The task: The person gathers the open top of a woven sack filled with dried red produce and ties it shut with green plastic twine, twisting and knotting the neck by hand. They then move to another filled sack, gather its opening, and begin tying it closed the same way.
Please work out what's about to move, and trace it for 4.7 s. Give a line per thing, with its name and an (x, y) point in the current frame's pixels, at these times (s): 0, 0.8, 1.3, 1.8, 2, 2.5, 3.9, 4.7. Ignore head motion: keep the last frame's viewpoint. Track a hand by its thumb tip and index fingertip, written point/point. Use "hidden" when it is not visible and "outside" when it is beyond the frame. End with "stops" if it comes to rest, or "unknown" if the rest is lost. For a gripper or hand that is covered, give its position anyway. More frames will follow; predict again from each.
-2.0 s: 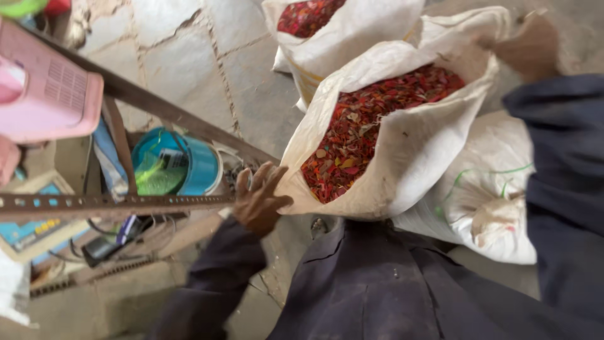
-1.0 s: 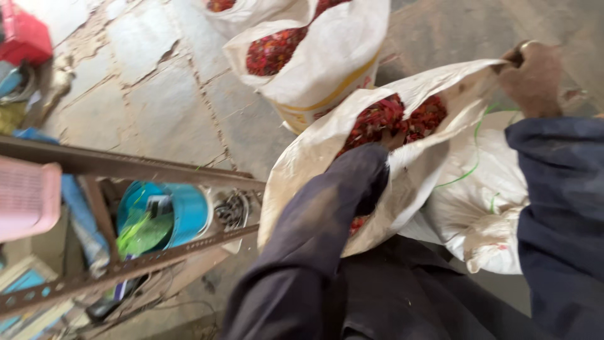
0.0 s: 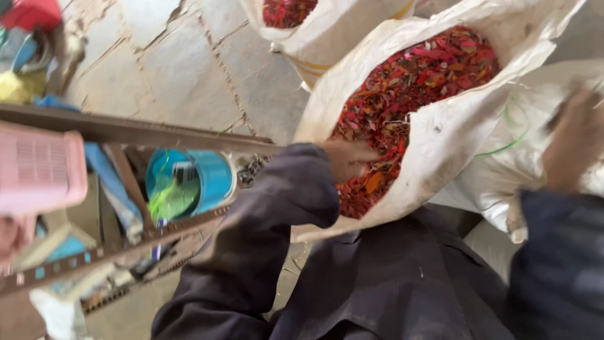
white woven sack of dried red produce: (415, 127) (402, 163) (408, 154) (409, 142) (390, 139) (382, 120) (386, 127) (408, 121)
green plastic twine: (505, 144) (468, 192) (487, 161) (492, 189) (465, 204) (394, 200) (394, 204) hidden
long metal sack needle: hidden hidden hidden hidden (422, 210) hidden (346, 145) (364, 204)
left hand: (374, 171)/(380, 175) (368, 82)/(373, 82) (403, 39)/(413, 29) (335, 125)/(332, 120) (304, 200)/(301, 192) (259, 194)/(258, 189) (253, 201)/(242, 188) (331, 178)/(331, 170)
right hand: (574, 97)/(560, 93) (481, 194)/(488, 184) (514, 168)/(534, 158) (449, 196)/(449, 187) (397, 207)/(397, 190) (340, 153)/(334, 150) (350, 144)/(337, 141) (370, 219)/(362, 214)

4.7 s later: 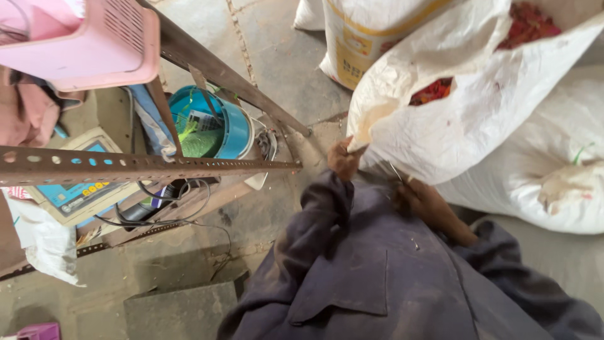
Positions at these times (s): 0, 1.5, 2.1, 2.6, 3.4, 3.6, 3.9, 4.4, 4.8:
white woven sack of dried red produce: (458, 94) (453, 90) (431, 82) (402, 129) (436, 133) (436, 133) (436, 133) (444, 106) (429, 106)
green plastic twine: hidden (375, 184) (374, 102) (351, 83) (353, 221) (351, 217) (337, 151) (354, 161) (357, 200)
long metal sack needle: (396, 174) (362, 130) (356, 23) (385, 90) (424, 178) (417, 185) (421, 164) (362, 189) (358, 150)
left hand: (366, 145)/(367, 138) (367, 153)/(376, 135) (364, 162)/(369, 138) (358, 125)/(365, 119) (318, 221)/(331, 217) (314, 225)/(328, 219) (318, 219)/(331, 210) (356, 140)/(363, 141) (361, 150)/(366, 147)
right hand: (401, 188)/(392, 184) (362, 110)/(363, 112) (358, 35)/(351, 43) (368, 55)/(389, 68) (410, 175)/(404, 175) (404, 177)/(410, 164) (400, 166)/(401, 160) (361, 188)/(353, 176) (358, 160)/(361, 150)

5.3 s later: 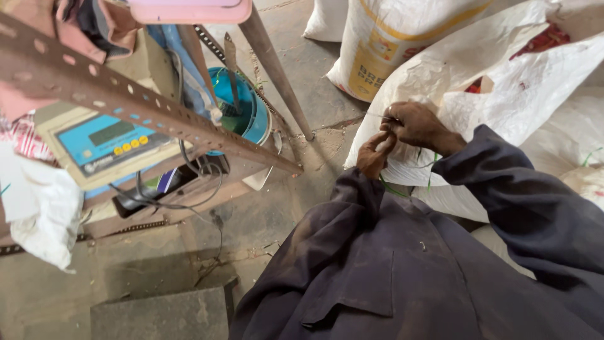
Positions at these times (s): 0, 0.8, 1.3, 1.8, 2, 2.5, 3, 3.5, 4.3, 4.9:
white woven sack of dried red produce: (467, 94) (474, 101) (468, 112) (481, 113) (478, 113) (481, 94) (481, 113) (473, 110) (470, 119) (464, 111)
green plastic twine: (425, 170) (399, 159) (389, 149) (408, 176) (409, 165) (494, 91) (456, 112) (471, 123) (421, 158) (413, 145)
long metal sack needle: (382, 116) (410, 107) (421, 154) (433, 201) (435, 179) (439, 127) (443, 77) (493, 120) (414, 197) (422, 144)
left hand: (393, 139)/(393, 133) (382, 138)/(384, 134) (378, 137)/(379, 140) (396, 123)/(389, 125) (386, 120)/(384, 120) (435, 149)/(410, 111) (419, 144)/(411, 121) (414, 111)/(409, 119) (395, 138)/(400, 129) (410, 153)/(408, 128)
right hand: (386, 130)/(386, 125) (399, 116)/(396, 119) (385, 154)/(377, 152) (417, 192)/(413, 194) (427, 193)/(422, 188) (398, 115)/(395, 107) (456, 91)/(456, 83) (485, 130)/(479, 112) (414, 202)/(411, 192) (417, 146)/(423, 141)

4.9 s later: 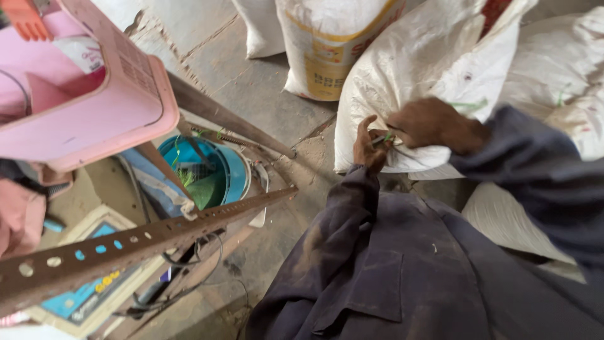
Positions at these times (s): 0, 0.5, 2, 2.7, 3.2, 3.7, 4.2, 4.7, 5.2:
white woven sack of dried red produce: (425, 85) (432, 76) (426, 66) (439, 77) (437, 79) (433, 77) (432, 70) (432, 63) (431, 61)
green plastic twine: (389, 138) (415, 73) (424, 108) (410, 166) (388, 159) (382, 152) (384, 156) (394, 139) (381, 142)
long metal sack needle: (396, 131) (387, 91) (435, 75) (474, 123) (409, 148) (401, 146) (393, 144) (377, 125) (355, 101)
left hand: (388, 143)/(377, 120) (379, 143)/(383, 138) (334, 125)/(341, 124) (381, 129)/(378, 129) (383, 130)/(383, 127) (387, 137)/(386, 132) (388, 137)/(386, 131) (386, 140)/(386, 132) (383, 136)/(379, 131)
right hand: (393, 139)/(397, 131) (391, 104)/(391, 100) (422, 90)/(428, 104) (445, 128)/(439, 134) (416, 158)/(406, 153) (385, 137)/(384, 140) (402, 149)/(396, 144) (391, 112)/(388, 109) (345, 98)/(347, 96)

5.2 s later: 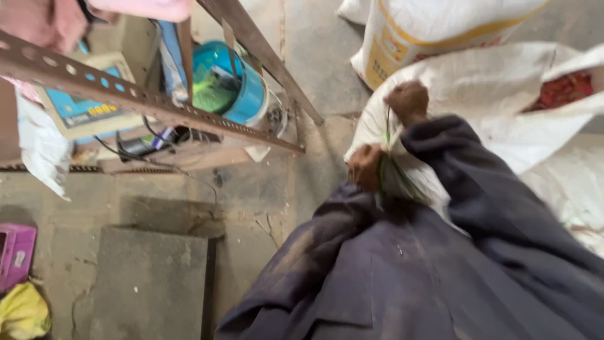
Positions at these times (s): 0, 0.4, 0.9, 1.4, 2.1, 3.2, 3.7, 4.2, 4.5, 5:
white woven sack of dried red produce: (472, 118) (480, 119) (495, 107) (445, 135) (477, 127) (474, 144) (464, 158) (475, 136) (482, 127) (476, 124)
green plastic twine: (387, 165) (384, 156) (383, 156) (438, 56) (423, 109) (409, 235) (443, 299) (447, 236) (415, 177) (395, 137)
long metal sack needle: (388, 115) hidden hidden hidden (391, 154) (440, 269) outside (464, 217) (423, 171) hidden
left hand: (385, 158)/(384, 152) (383, 153)/(382, 146) (380, 152)/(379, 147) (377, 142)/(377, 142) (382, 147)/(382, 141) (404, 133)/(395, 126) (396, 157)/(394, 140) (406, 155)/(402, 134) (402, 139)/(401, 137) (404, 153)/(411, 142)
right hand: (380, 106)/(385, 106) (373, 116)/(375, 119) (374, 76)/(369, 91) outside (386, 162)/(381, 151) (429, 293)/(422, 299) outside (469, 226)/(464, 215) (427, 188)/(420, 185) (413, 155)/(411, 158)

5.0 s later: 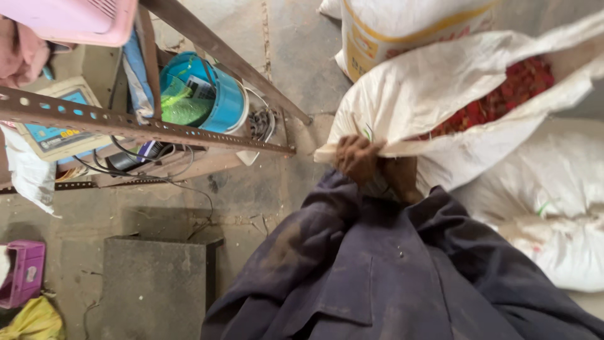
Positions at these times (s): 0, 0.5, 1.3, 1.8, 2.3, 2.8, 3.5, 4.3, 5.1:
white woven sack of dried red produce: (444, 118) (441, 114) (453, 112) (428, 127) (446, 118) (454, 119) (446, 119) (450, 103) (445, 121)
green plastic twine: (368, 135) (388, 174) (380, 161) (430, 85) (559, 183) (414, 157) (433, 152) (406, 156) (489, 68)
long metal sack needle: hidden hidden (375, 112) (444, 91) (602, 41) (418, 176) (395, 153) hidden hidden
left hand: (375, 152)/(381, 140) (374, 148)/(373, 133) (373, 151)/(376, 139) (368, 155)/(374, 134) (397, 141)/(400, 123) (387, 138)/(393, 131) (385, 147)/(399, 133) (400, 150)/(405, 135) (382, 143)/(397, 117)
right hand: (387, 152)/(386, 155) (396, 146)/(395, 142) (376, 106)/(376, 110) (466, 34)/(472, 28) outside/(574, 92) (428, 192)/(421, 192) (409, 161)/(402, 163) (389, 117)/(393, 112) outside/(556, 9)

